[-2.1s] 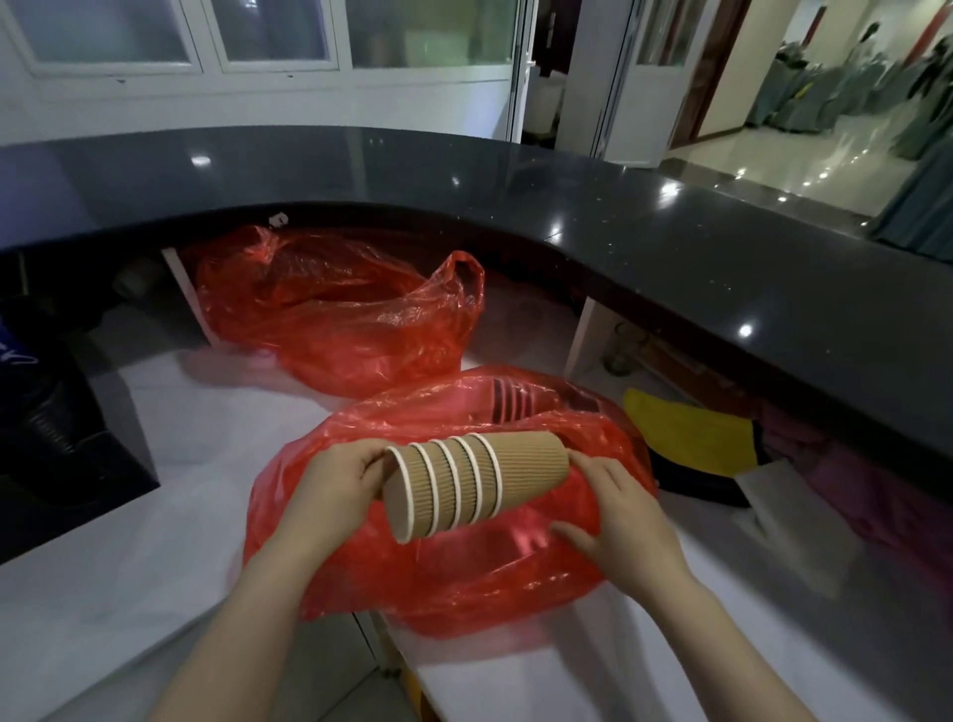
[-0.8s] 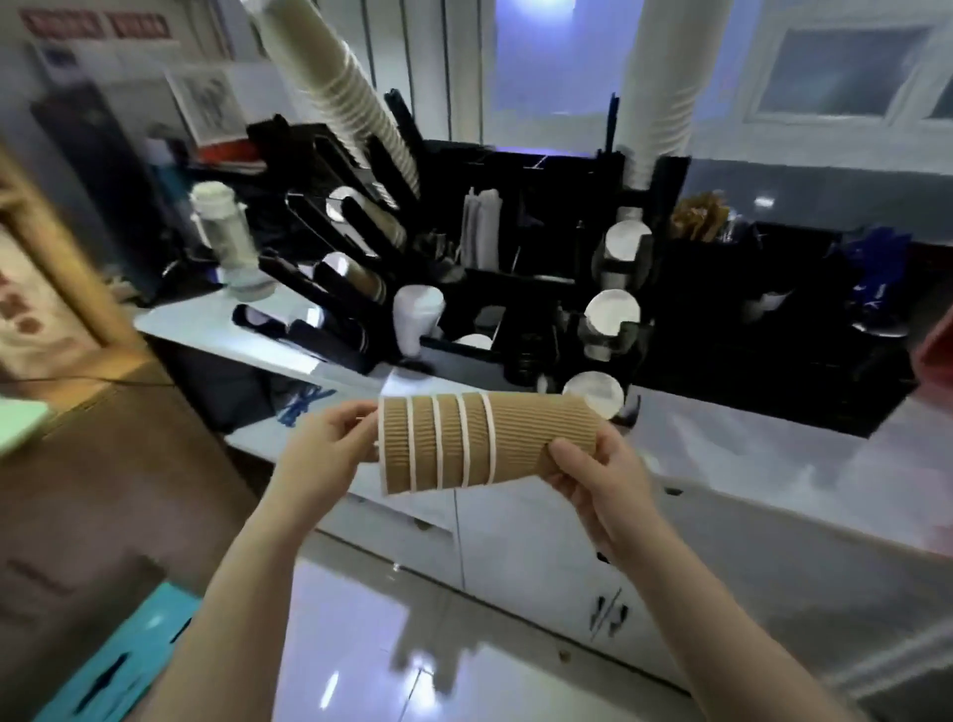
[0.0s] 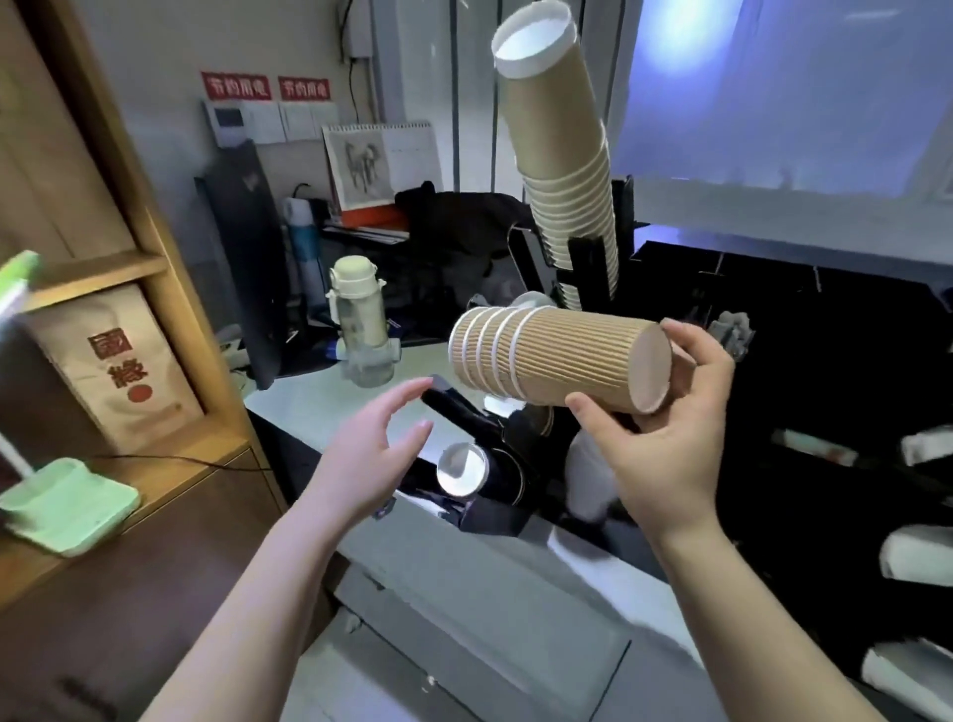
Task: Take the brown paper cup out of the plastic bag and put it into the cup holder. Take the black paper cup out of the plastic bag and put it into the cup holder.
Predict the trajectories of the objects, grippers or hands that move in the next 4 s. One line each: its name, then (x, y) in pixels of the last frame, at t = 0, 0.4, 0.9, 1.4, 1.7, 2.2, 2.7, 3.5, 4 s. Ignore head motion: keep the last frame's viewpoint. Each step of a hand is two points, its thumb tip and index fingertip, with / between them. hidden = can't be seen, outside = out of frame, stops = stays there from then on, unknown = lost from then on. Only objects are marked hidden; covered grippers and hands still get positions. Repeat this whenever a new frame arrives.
stack of brown ribbed paper cups: (558, 359) (517, 354) (496, 381) stops
left hand: (429, 419)/(435, 377) (459, 413)/(445, 341) (444, 424)/(439, 350) (441, 445)/(454, 361) (542, 522)/(590, 428) outside unknown
right hand: (576, 397)/(667, 323) (498, 375)/(540, 290) (487, 409)/(484, 331) (483, 458)/(523, 398) (594, 548)/(622, 494) unknown

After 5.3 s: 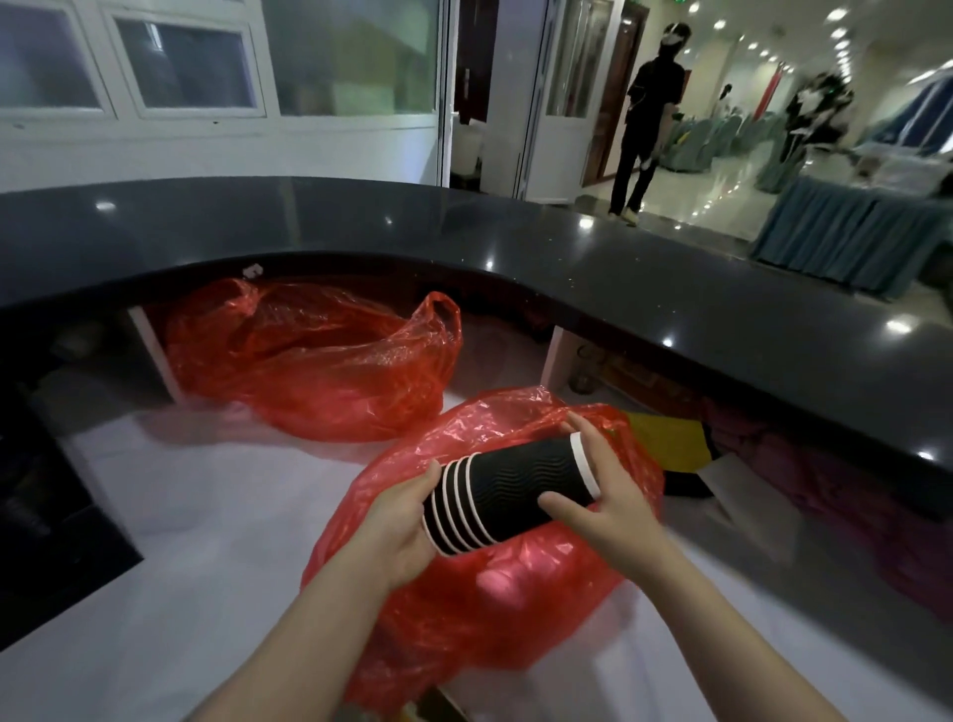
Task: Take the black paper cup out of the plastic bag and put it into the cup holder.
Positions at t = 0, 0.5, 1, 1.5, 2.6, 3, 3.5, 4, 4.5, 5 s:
stack of black ribbed paper cups: (511, 493) (399, 539) (149, 716) hidden hidden hidden hidden hidden hidden hidden
left hand: (438, 469)/(466, 475) (280, 534)/(315, 533) outside unknown
right hand: (534, 486)/(560, 412) (424, 563)/(455, 500) outside/(214, 647) unknown

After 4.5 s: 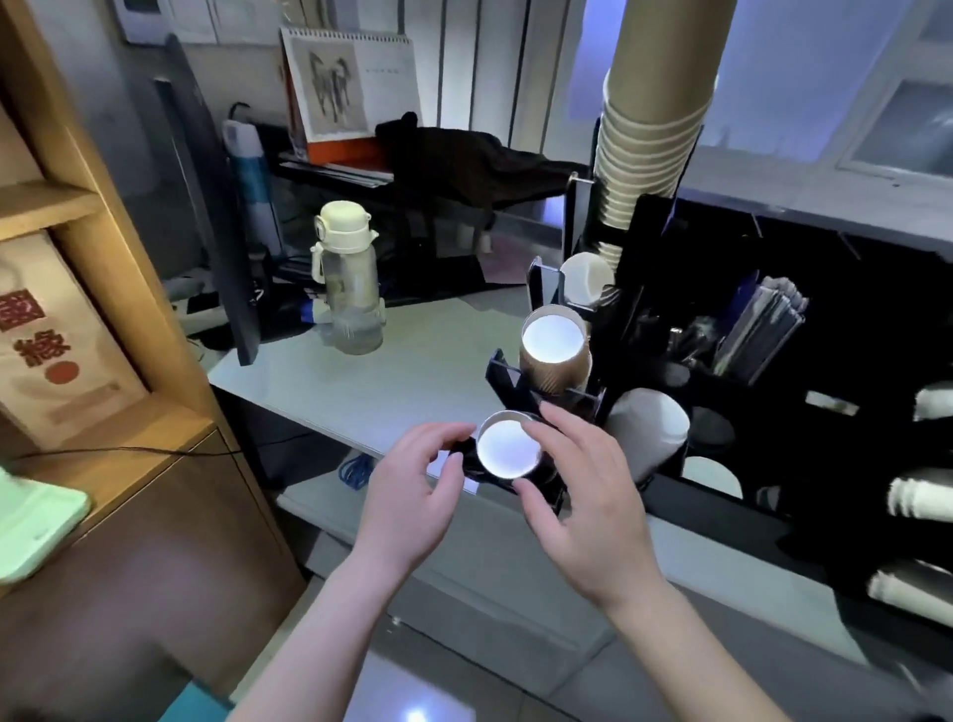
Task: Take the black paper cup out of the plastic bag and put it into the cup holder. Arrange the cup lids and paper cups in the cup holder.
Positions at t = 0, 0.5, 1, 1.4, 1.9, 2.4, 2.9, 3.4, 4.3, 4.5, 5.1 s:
small stack of white cup lids: (651, 420) (651, 420) (651, 420) (651, 420) (651, 420) (647, 417) (645, 421) (705, 401) (735, 444) (732, 449) (731, 459)
left hand: (452, 456)/(475, 431) (452, 478)/(479, 442) (577, 524)/(618, 475) (692, 537)/(725, 493) (657, 532)/(647, 462) (611, 567)/(594, 490) stops
right hand: (523, 473)/(529, 421) (497, 522)/(516, 456) (652, 595)/(657, 543) (819, 624)/(823, 575) (709, 497)/(715, 447) (631, 447)/(652, 397) (631, 453)/(646, 403) (669, 430)/(695, 378) (701, 475)/(733, 430) (692, 478)/(730, 434) (716, 456)/(717, 456)

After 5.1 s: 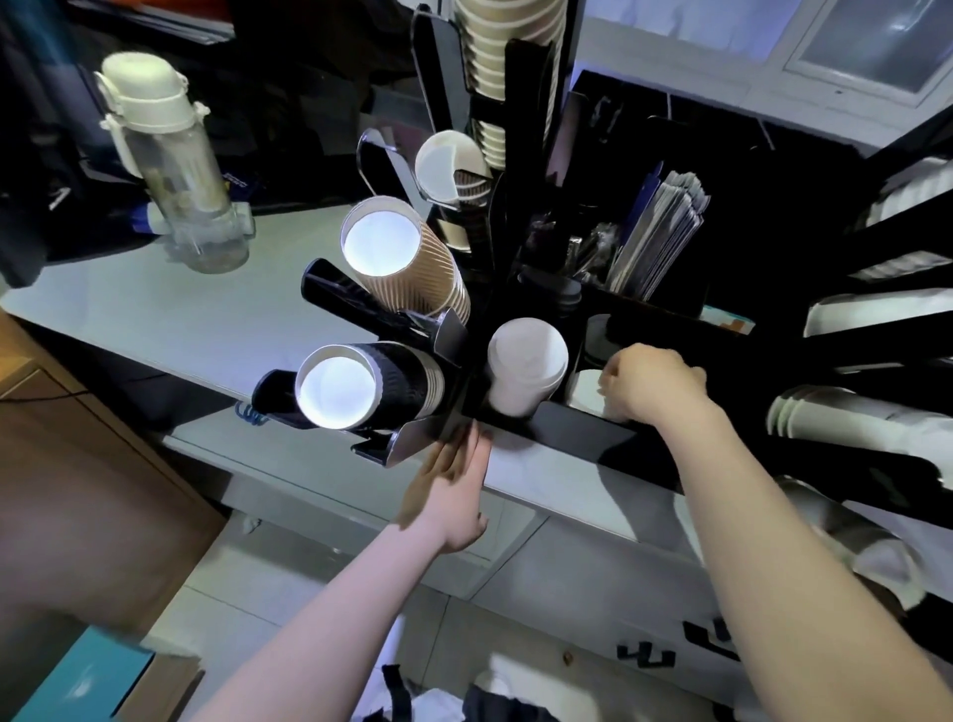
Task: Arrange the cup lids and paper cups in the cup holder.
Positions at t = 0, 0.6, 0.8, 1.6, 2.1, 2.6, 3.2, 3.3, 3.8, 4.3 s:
small stack of white cup lids: (591, 390) (612, 397) stops
small stack of white cup lids: (527, 354) (527, 354) (527, 354) (527, 354) (527, 354) (518, 354) (517, 352) (519, 351) (521, 343) (558, 305)
left hand: (487, 504)/(482, 420) (487, 504)/(483, 422) (487, 503)/(483, 421) (487, 505)/(483, 421) (488, 504)/(482, 420) (488, 504)/(483, 421) (502, 479)/(497, 403) (504, 477)/(501, 403) (499, 459)/(499, 385) (496, 447)/(499, 392)
right hand: (606, 381)/(608, 380) (630, 431)/(600, 433) (632, 441)/(604, 435) (632, 446)/(619, 441) (629, 417)/(618, 414) (504, 388)/(526, 321) (502, 383)/(532, 323) (503, 382)/(532, 325) (523, 365)/(524, 312) (580, 329)/(569, 292)

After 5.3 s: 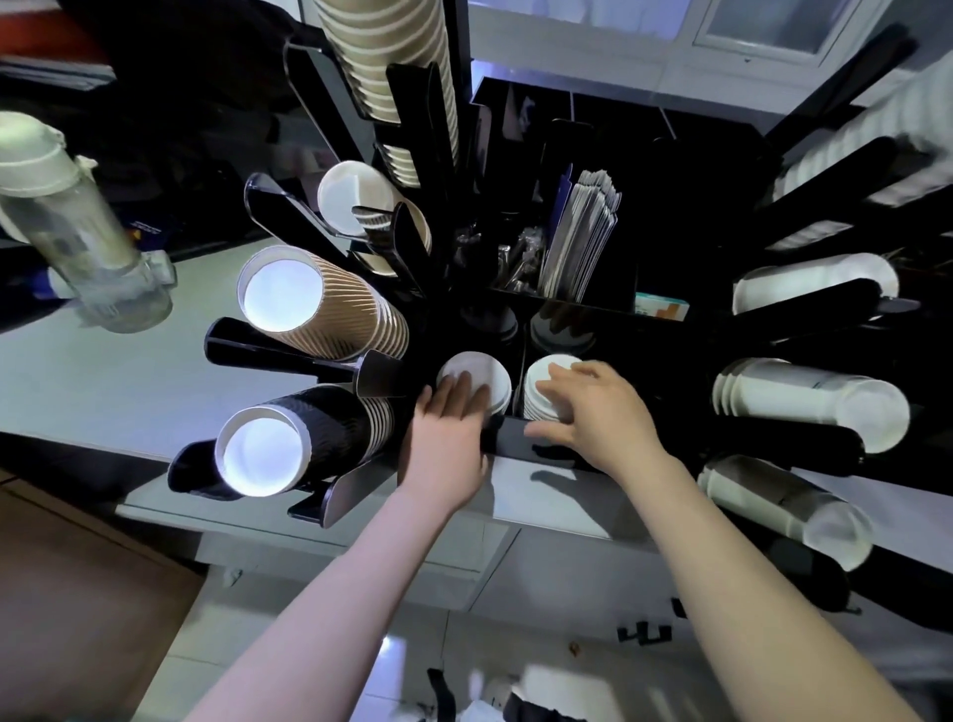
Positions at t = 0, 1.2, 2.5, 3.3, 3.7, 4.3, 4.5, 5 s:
left hand: (481, 443)/(485, 377) (482, 455)/(483, 385) (528, 469)/(534, 390) (876, 548)/(911, 440) outside outside outside (942, 389)/(918, 336)
right hand: (530, 427)/(543, 381) (589, 450)/(568, 393) (638, 480)/(647, 420) outside outside outside outside outside

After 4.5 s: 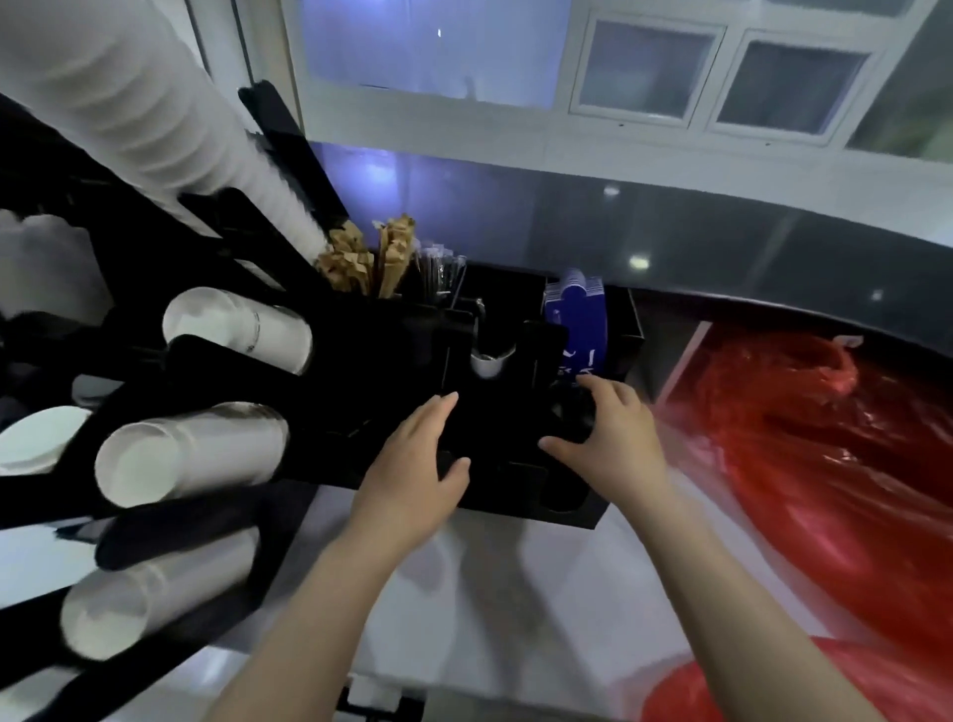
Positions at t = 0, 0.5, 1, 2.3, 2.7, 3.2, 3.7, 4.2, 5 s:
small stack of black cup lids: (575, 405) (578, 396) (502, 396) (483, 438) (471, 444) (471, 444) (471, 444) (471, 444) hidden
small stack of black cup lids: (581, 437) (581, 437) (581, 437) (581, 437) (581, 437) (567, 435) (571, 435) (575, 419) (405, 386)
left hand: (466, 450)/(454, 382) (449, 430)/(436, 374) (436, 436)/(424, 379) (418, 458)/(415, 404) (420, 464)/(419, 414) (444, 455)/(447, 401) (454, 466)/(453, 408) (454, 468)/(454, 410) (369, 491)/(338, 421)
right hand: (542, 442)/(582, 377) (554, 428)/(581, 363) (480, 439)/(501, 361) (490, 486)/(468, 458) (480, 482)/(460, 444) (548, 459)/(547, 414) (551, 463)/(562, 392) (554, 458)/(576, 384) (387, 431)/(401, 339)

